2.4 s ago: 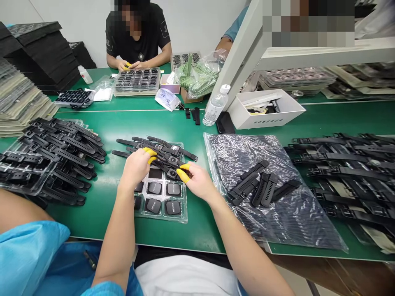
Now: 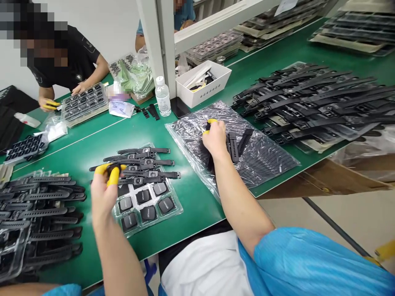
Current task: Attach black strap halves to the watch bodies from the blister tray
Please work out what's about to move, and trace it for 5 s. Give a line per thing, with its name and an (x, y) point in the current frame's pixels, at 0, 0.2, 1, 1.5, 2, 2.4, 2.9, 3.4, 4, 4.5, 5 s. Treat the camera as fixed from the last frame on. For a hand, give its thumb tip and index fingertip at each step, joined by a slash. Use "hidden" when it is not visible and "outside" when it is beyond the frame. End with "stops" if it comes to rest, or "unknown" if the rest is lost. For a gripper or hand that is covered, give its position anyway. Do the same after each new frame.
black square watch body: (114, 169) (128, 170) (139, 173) (139, 172) (143, 169) (142, 169) (142, 170) (139, 170) (97, 178) (142, 172) (143, 171)
pair of black strap halves: (209, 132) (208, 129) (160, 182) (162, 179) (161, 176) (159, 175) (159, 175) (161, 174) (126, 176) (159, 187) (160, 184)
left hand: (119, 169)/(116, 166) (138, 163)/(135, 163) (146, 177)/(152, 162) (147, 176)/(153, 163) (151, 174)/(155, 164) (150, 173)/(155, 163) (151, 173)/(155, 164) (152, 173)/(150, 162) (104, 170)/(107, 173) (148, 179)/(155, 163) (150, 175)/(154, 162)
right hand: (208, 132)/(207, 122) (208, 130)/(207, 122) (147, 177)/(152, 177) (149, 174)/(155, 174) (150, 168)/(156, 165) (152, 165)/(157, 164) (151, 166)/(157, 164) (152, 166)/(156, 164) (149, 177)/(156, 181) (150, 176)/(155, 178) (151, 172)/(156, 173)

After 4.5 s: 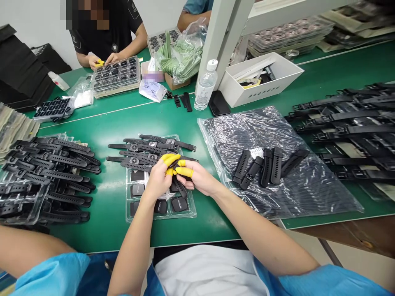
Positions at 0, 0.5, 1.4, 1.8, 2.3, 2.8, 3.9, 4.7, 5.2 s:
black square watch body: (172, 164) (173, 163) (170, 161) (148, 167) (137, 172) stops
pair of black strap halves: (180, 183) (182, 180) (175, 167) (158, 167) (147, 172) hidden hidden hidden hidden
left hand: (167, 170)/(180, 156) (171, 168)/(180, 155) (165, 160)/(165, 147) (138, 171)/(142, 168) (125, 171)/(127, 172) (173, 183)/(170, 181) (134, 166)/(134, 170) (157, 183)/(158, 178) (176, 183)/(174, 181)
right hand: (174, 169)/(177, 172) (177, 165)/(180, 167) (173, 167)/(175, 165) (172, 170)/(173, 174) (165, 179)/(163, 178) (167, 176)/(174, 185) (170, 169)/(170, 174) (183, 166)/(175, 164) (234, 134)/(232, 128)

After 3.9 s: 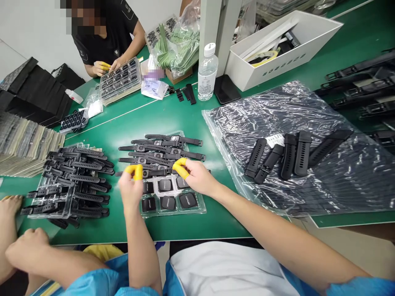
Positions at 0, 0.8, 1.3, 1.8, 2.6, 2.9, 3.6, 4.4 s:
black square watch body: (183, 183) (183, 183) (184, 178) (185, 153) (177, 155) (176, 153) (177, 155) (179, 155)
pair of black strap halves: hidden hidden hidden hidden (256, 107) (273, 104) (190, 170) (192, 165)
left hand: (140, 167)/(141, 170) (163, 181)/(164, 176) (183, 180)/(181, 178) (185, 158)/(184, 151) (180, 156)/(179, 151) (178, 156)/(176, 151) (175, 163)/(180, 149) (178, 162)/(184, 148)
right hand: (174, 167)/(175, 172) (186, 163)/(178, 162) (240, 124)/(239, 117) (269, 144)/(307, 129) (250, 111)/(254, 104) (259, 104)/(274, 99) (179, 159)/(180, 161) (181, 156)/(187, 160)

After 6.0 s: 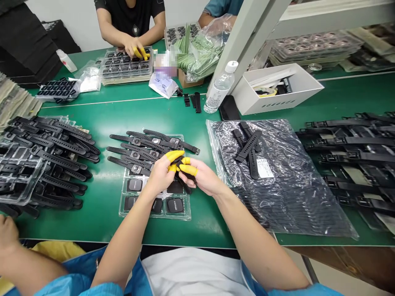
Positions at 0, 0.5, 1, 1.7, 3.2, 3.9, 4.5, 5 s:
black square watch body: (177, 160) (177, 160) (177, 160) (178, 159) (177, 187) stops
black square watch body: (135, 184) (135, 184) (135, 184) (135, 184) hidden hidden (170, 160) (175, 158)
pair of black strap halves: hidden hidden hidden hidden hidden (253, 133) (262, 138) (185, 174)
left hand: (175, 166)/(185, 153) (172, 163)/(182, 152) (172, 165)/(184, 152) (176, 167)/(184, 155) (144, 183)/(145, 179) (145, 185)/(146, 185) (175, 165)/(172, 157) (172, 163)/(175, 152)
right hand: (178, 166)/(182, 169) (180, 162)/(184, 165) (180, 163)/(184, 166) (180, 163)/(186, 165) (226, 141)/(222, 140) (239, 153)/(233, 145) (255, 130)/(261, 111) (177, 167)/(181, 173)

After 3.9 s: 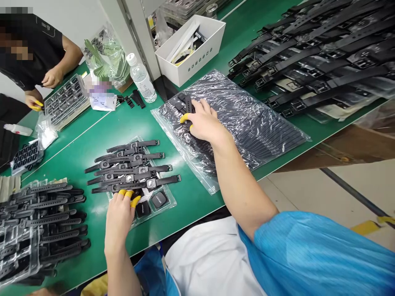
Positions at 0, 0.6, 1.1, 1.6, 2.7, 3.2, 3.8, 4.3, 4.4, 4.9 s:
pair of black strap halves: (189, 107) (178, 116) (142, 178) (145, 180) (146, 171) (147, 173) (146, 176) stops
left hand: (130, 201)/(132, 200) (132, 175)/(130, 169) (138, 171)/(136, 161) (140, 178)/(144, 161) (138, 172)/(142, 158) (139, 173)/(144, 164) (136, 174)/(142, 165) (144, 175)/(146, 166) (141, 174)/(145, 166) (140, 175)/(143, 165)
right hand: (189, 129)/(182, 124) (167, 114)/(165, 96) (131, 177)/(142, 178) (137, 177)/(149, 183) (135, 167)/(149, 169) (136, 169)/(148, 171) (134, 173)/(147, 174) stops

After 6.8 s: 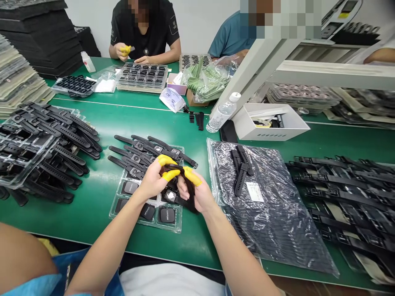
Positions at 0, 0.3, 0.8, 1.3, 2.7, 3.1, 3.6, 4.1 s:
black square watch body: (171, 169) (159, 157) (126, 148) (174, 169) (176, 174) (174, 168) (167, 164) (153, 178)
pair of black strap halves: (189, 187) (178, 179) (180, 186) (182, 188) (182, 192) (183, 181) (178, 172) (163, 181)
left hand: (177, 171)/(176, 166) (162, 158)/(158, 155) (133, 143)/(129, 147) (169, 174)/(183, 164) (172, 177)/(185, 171) (172, 171)/(178, 157) (163, 161)/(163, 146) (130, 176)/(137, 172)
right hand: (185, 169)/(184, 178) (177, 176)/(172, 183) (176, 181)/(174, 186) (175, 180)/(176, 180) (177, 176)/(180, 179) (177, 173)/(180, 175) (177, 174)/(177, 171) (174, 185)/(168, 184)

